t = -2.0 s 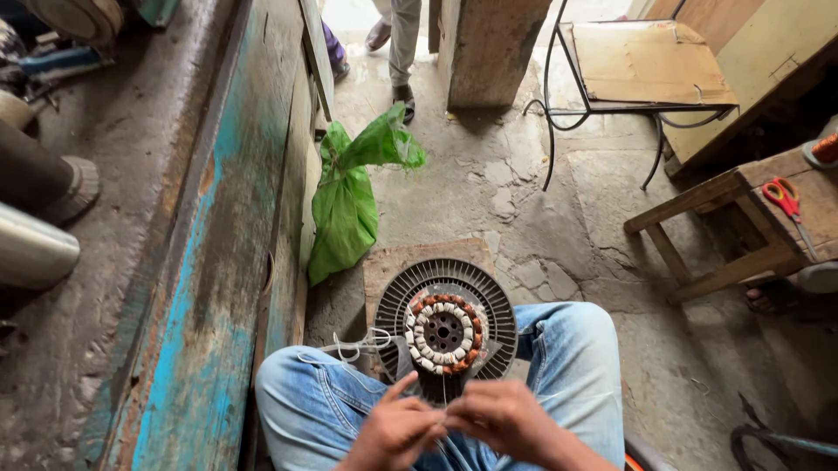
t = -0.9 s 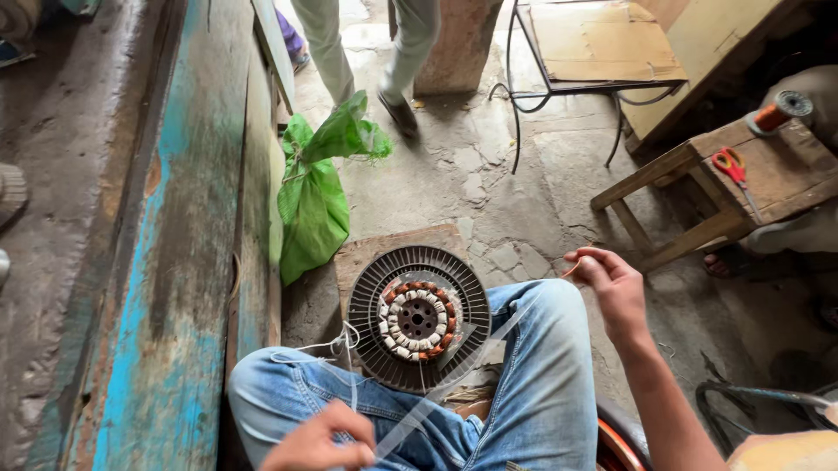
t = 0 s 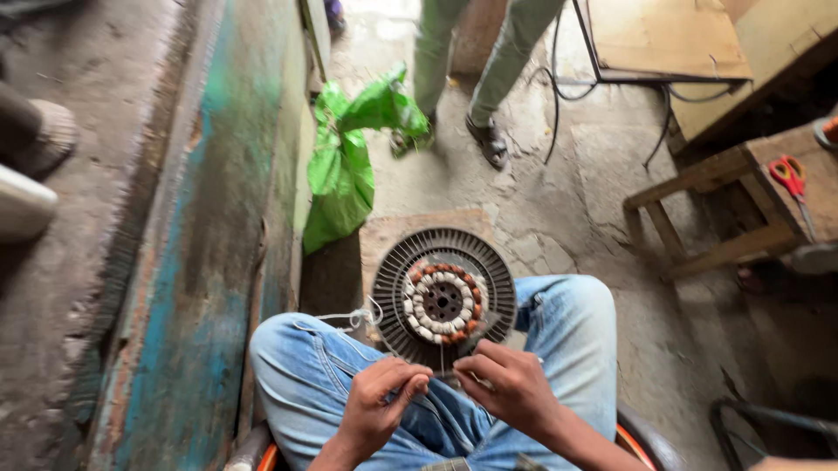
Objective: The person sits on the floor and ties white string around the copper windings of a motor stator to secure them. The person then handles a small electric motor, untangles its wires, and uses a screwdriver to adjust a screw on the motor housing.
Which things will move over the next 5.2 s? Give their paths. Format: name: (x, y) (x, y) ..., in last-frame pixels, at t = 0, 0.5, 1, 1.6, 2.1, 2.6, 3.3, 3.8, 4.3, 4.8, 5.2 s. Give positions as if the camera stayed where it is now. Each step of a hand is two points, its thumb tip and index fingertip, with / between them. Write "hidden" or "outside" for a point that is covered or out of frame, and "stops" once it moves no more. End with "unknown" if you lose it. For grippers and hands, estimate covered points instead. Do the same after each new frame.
white string: (363, 318) (359, 318) (360, 318) (357, 315) (355, 318) (360, 319) (354, 316) (354, 316) (354, 320) (349, 324) (426, 353)
left hand: (425, 380)/(427, 373) (427, 388)/(416, 379) (421, 367)/(421, 381) (419, 368)/(410, 353) (417, 368)/(408, 359) (440, 356)/(430, 350) (429, 361)/(423, 360) (429, 361)/(423, 359) (424, 358)/(418, 357) (424, 368)/(436, 348) (440, 386)/(442, 370)
right hand: (456, 376)/(461, 370) (455, 376)/(456, 382) (460, 367)/(464, 361) (466, 332)/(470, 328) (469, 338)/(474, 341) (474, 336)/(478, 334) (466, 338)/(473, 339) (470, 339)/(479, 340) (468, 332)/(469, 331) (442, 329)/(443, 322) (429, 412)/(420, 397)

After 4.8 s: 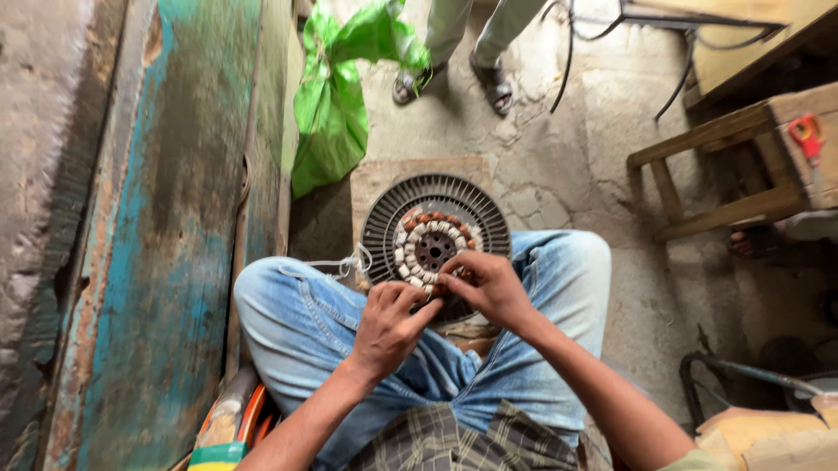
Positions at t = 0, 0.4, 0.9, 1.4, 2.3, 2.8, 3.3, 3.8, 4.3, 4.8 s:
white string: (351, 264) (428, 300) (415, 324) (507, 299) (596, 320) (463, 292) (568, 301) (497, 293) (529, 296) (450, 309)
left hand: (423, 315)/(438, 297) (438, 334)/(441, 319) (445, 373)/(456, 376) (421, 314)/(428, 321) (424, 319)/(428, 325) (430, 319)/(435, 323) (425, 316)/(430, 319) (426, 316)/(433, 320) (426, 315)/(432, 315) (408, 297)/(421, 298)
right hand: (445, 279)/(447, 273) (427, 357)/(419, 342) (488, 381)/(472, 357) (786, 309)/(803, 296) (814, 326)/(815, 319) (486, 292)/(497, 290) (715, 270)/(740, 260) (552, 301)/(555, 296) (611, 275)/(606, 272) (475, 331)/(465, 319)

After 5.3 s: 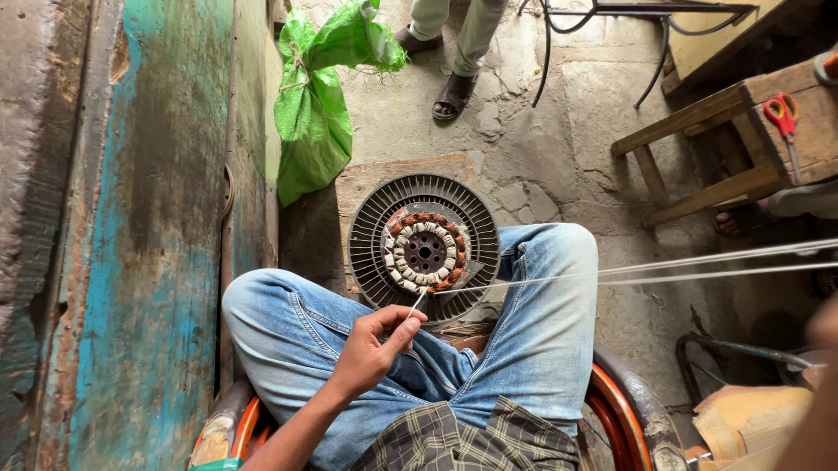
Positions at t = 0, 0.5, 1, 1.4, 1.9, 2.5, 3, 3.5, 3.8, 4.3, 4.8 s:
white string: (589, 275) (424, 313) (423, 276) (422, 275) (425, 269) (443, 343) (441, 311) (435, 321) (433, 304) (438, 323) (430, 316)
left hand: (417, 323)/(428, 319) (406, 315)/(423, 315) (376, 258)/(380, 236) (416, 303)/(420, 286) (414, 308)/(423, 284) (407, 302)/(426, 282) (415, 296)/(425, 280) (432, 307)/(433, 285) (414, 298)/(428, 287) (421, 310)/(433, 292) (436, 368)/(434, 332)
right hand: (696, 269)/(695, 254) (457, 319)/(441, 299) (435, 298)/(438, 294) (436, 271)/(438, 268) (435, 272)/(439, 258) (483, 387)/(481, 398) (442, 318)/(454, 297) (443, 353)/(448, 347) (432, 343)/(446, 347) (451, 357)/(456, 352) (545, 300)/(536, 302)

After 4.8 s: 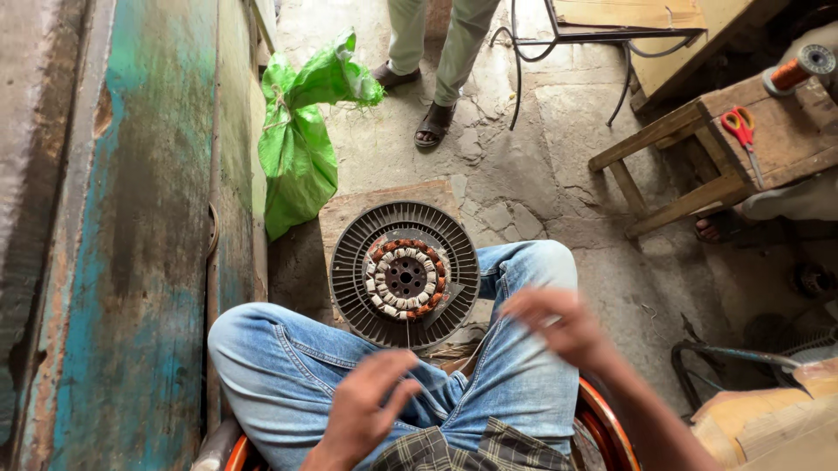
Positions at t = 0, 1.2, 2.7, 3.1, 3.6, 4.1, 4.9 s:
white string: (409, 340) (352, 294) (382, 332) (367, 330) (359, 378) (362, 303) (365, 302)
left hand: (421, 392)/(415, 355) (233, 329)/(240, 315) (365, 392)/(377, 388) (281, 368)/(297, 358) (239, 328)/(249, 317) (149, 326)/(158, 324) (239, 322)/(247, 305)
right hand: (517, 311)/(508, 315) (503, 267)/(494, 266) (386, 399)/(376, 355) (443, 294)/(451, 296) (391, 396)/(389, 386) (538, 287)/(530, 282) (489, 298)/(488, 293)

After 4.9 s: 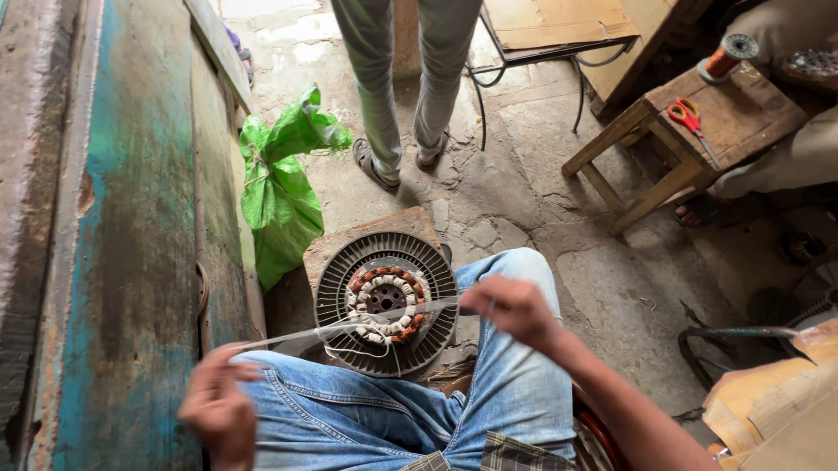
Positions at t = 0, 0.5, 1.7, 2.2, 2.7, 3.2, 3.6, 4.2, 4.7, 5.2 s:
white string: (347, 326) (335, 348) (320, 333) (336, 331) (336, 330) (336, 330) (347, 347) (337, 340) (339, 335) (346, 336)
left hand: (229, 363)/(235, 346) (372, 397)/(382, 389) (274, 349)/(246, 331) (396, 390)/(393, 384) (394, 392)/(394, 389) (397, 390)/(402, 385) (423, 406)/(426, 407) (407, 394)/(414, 383) (394, 379)/(389, 383) (404, 385)/(396, 394)
right hand: (466, 304)/(464, 300) (411, 386)/(418, 375) (443, 323)/(444, 319) (411, 376)/(415, 370) (411, 395)/(402, 380) (405, 396)/(398, 386) (479, 313)/(469, 321) (420, 385)/(403, 373) (413, 386)/(417, 377) (419, 385)/(430, 382)

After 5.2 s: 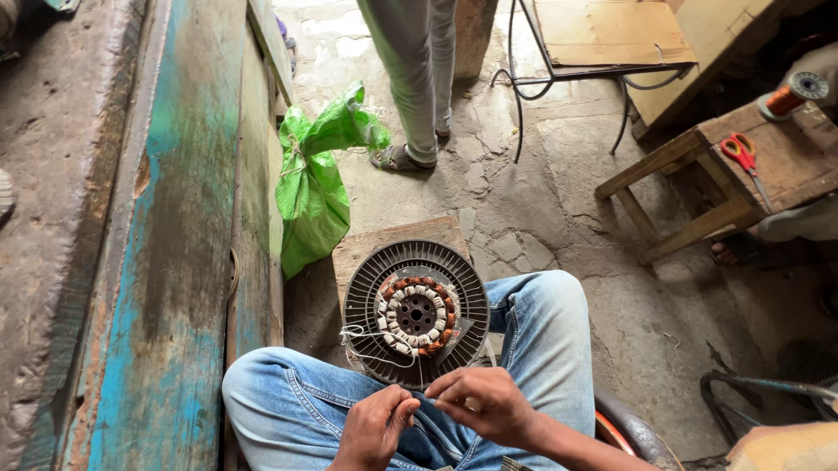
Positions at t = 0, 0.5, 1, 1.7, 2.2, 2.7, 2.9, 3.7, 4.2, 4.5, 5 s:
white string: (364, 344) (361, 347) (357, 344) (351, 339) (355, 332) (346, 323) (344, 329) (377, 348) (383, 347) (358, 336) (358, 341)
left hand: (417, 401)/(408, 409) (421, 414)/(413, 407) (416, 403)/(414, 400) (402, 383)/(402, 379) (212, 6)/outside (490, 466)/(528, 446) outside (362, 312)/(362, 306) (373, 327)/(373, 323) (360, 369)/(359, 361) (384, 386)/(382, 376)
right hand: (436, 405)/(448, 403) (445, 406)/(448, 400) (436, 395)/(444, 389) (443, 396)/(447, 390) (444, 391)/(450, 388) (443, 391)/(449, 386) (447, 391)/(451, 386) (443, 391)/(447, 386) stops

